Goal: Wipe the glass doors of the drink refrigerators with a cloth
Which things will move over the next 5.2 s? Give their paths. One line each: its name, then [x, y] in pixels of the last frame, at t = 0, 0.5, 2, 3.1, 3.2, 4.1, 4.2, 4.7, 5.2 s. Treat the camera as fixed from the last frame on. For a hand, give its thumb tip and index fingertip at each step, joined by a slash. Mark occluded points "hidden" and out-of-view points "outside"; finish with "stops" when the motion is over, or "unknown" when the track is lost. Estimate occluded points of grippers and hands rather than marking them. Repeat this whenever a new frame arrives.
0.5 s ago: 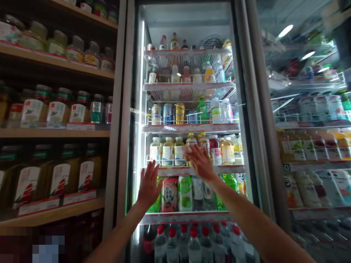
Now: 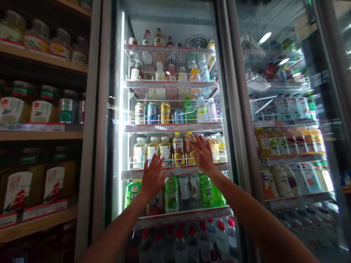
small beige cloth: [192, 140] hidden [116, 149] [150, 174] [161, 165] [144, 184] [137, 182] [128, 180] [124, 171]
left hand: [164, 172]/[165, 159] [142, 162]/[139, 150] [83, 166]/[80, 152] [119, 199]/[120, 183] [128, 198]/[129, 182] [146, 186]/[147, 173] [137, 185]/[135, 172] [135, 184]/[132, 171] [132, 173]/[128, 161]

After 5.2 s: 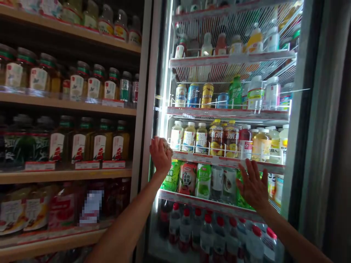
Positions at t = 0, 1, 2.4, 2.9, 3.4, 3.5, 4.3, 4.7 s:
small beige cloth: [167, 149] [175, 124] [254, 148] [273, 185] [210, 170] [198, 161] [193, 199] [223, 189]
left hand: [174, 152]/[171, 140] [178, 125]/[176, 113] [257, 163]/[264, 154] [274, 201]/[286, 195] [210, 185]/[217, 178] [200, 176]/[205, 167] [186, 204]/[196, 203] [216, 193]/[227, 192]
right hand: [236, 179]/[240, 165] [240, 150]/[244, 135] [314, 177]/[324, 159] [331, 216]/[337, 195] unknown

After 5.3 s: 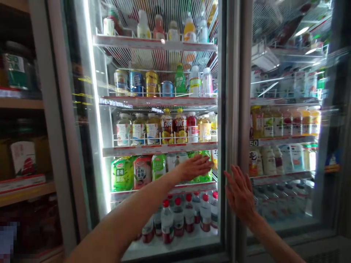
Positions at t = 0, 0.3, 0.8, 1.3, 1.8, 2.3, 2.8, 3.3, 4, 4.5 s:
small beige cloth: [206, 162] [215, 148] [202, 144] [191, 143] [192, 170] [189, 179] [127, 200] [94, 206] [132, 152] [164, 161]
left hand: [201, 171]/[211, 168] [211, 154]/[219, 145] [137, 152]/[132, 137] [119, 161]/[111, 148] [117, 185]/[111, 174] [116, 202]/[112, 188] [98, 212]/[98, 195] [67, 225]/[64, 206] [94, 197]/[90, 182] [134, 174]/[132, 160]
right hand: [227, 186]/[226, 172] [226, 179]/[225, 166] [200, 147]/[204, 136] [184, 150]/[187, 139] [185, 176]/[187, 165] [185, 184]/[187, 173] [130, 206]/[118, 200] [97, 215]/[83, 212] [131, 168]/[125, 157] [166, 164]/[161, 155]

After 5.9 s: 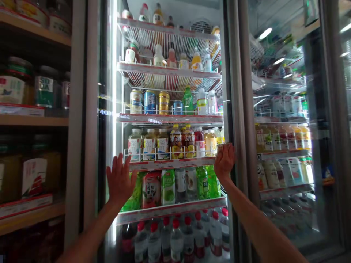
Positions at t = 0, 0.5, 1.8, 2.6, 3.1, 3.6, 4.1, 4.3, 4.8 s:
small beige cloth: [221, 150] [215, 143] [160, 129] [98, 147] [185, 122] [216, 124] [223, 141] [189, 150] [205, 158]
left hand: [138, 172]/[132, 158] [136, 166]/[128, 153] [117, 161]/[114, 148] [78, 162]/[70, 146] [127, 145]/[122, 130] [144, 142]/[138, 128] [146, 155]/[141, 140] [146, 156]/[141, 141] [157, 170]/[156, 155]
right hand: [217, 153]/[220, 144] [211, 145]/[214, 135] [162, 136]/[161, 126] [104, 154]/[94, 146] [181, 127]/[182, 118] [214, 125]/[216, 117] [217, 142]/[220, 135] [189, 156]/[190, 145] [201, 163]/[204, 153]

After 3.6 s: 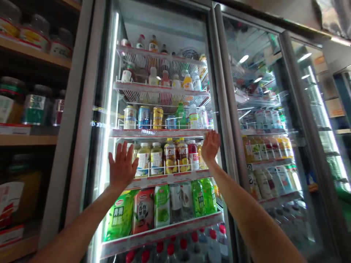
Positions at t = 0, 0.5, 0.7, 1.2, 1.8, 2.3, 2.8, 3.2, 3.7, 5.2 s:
small beige cloth: [208, 138] [216, 154] [183, 164] [199, 172] [176, 183] [185, 192] [191, 205] [215, 210] [213, 219] [214, 228]
left hand: [138, 159]/[133, 145] [140, 172]/[135, 157] [140, 172]/[136, 157] [151, 187]/[151, 172] [151, 187]/[151, 172] [153, 200]/[154, 185] [155, 222]/[157, 207] [156, 242]/[159, 223] outside/[140, 243] outside/[141, 252]
right hand: [206, 139]/[208, 132] [210, 155]/[212, 148] [184, 170]/[184, 159] [196, 178]/[198, 167] [179, 194]/[177, 181] [186, 202]/[186, 189] [193, 215]/[194, 202] [209, 218]/[213, 205] [206, 228]/[212, 214] [207, 235]/[210, 219]

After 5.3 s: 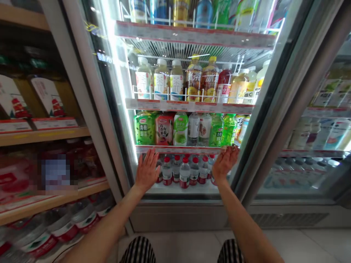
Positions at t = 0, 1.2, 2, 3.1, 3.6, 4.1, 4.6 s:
small beige cloth: [227, 151] [121, 157] [159, 113] [199, 128] [210, 125] [273, 86] [275, 57]
left hand: [159, 166]/[159, 152] [107, 171]/[103, 155] [137, 136]/[131, 119] [162, 123]/[163, 108] [173, 99]/[175, 77] unknown
right hand: [220, 155]/[228, 146] [127, 162]/[115, 159] [163, 127]/[153, 116] [203, 135]/[194, 127] [215, 127]/[207, 119] [261, 87]/[273, 73] [262, 65]/[269, 50]

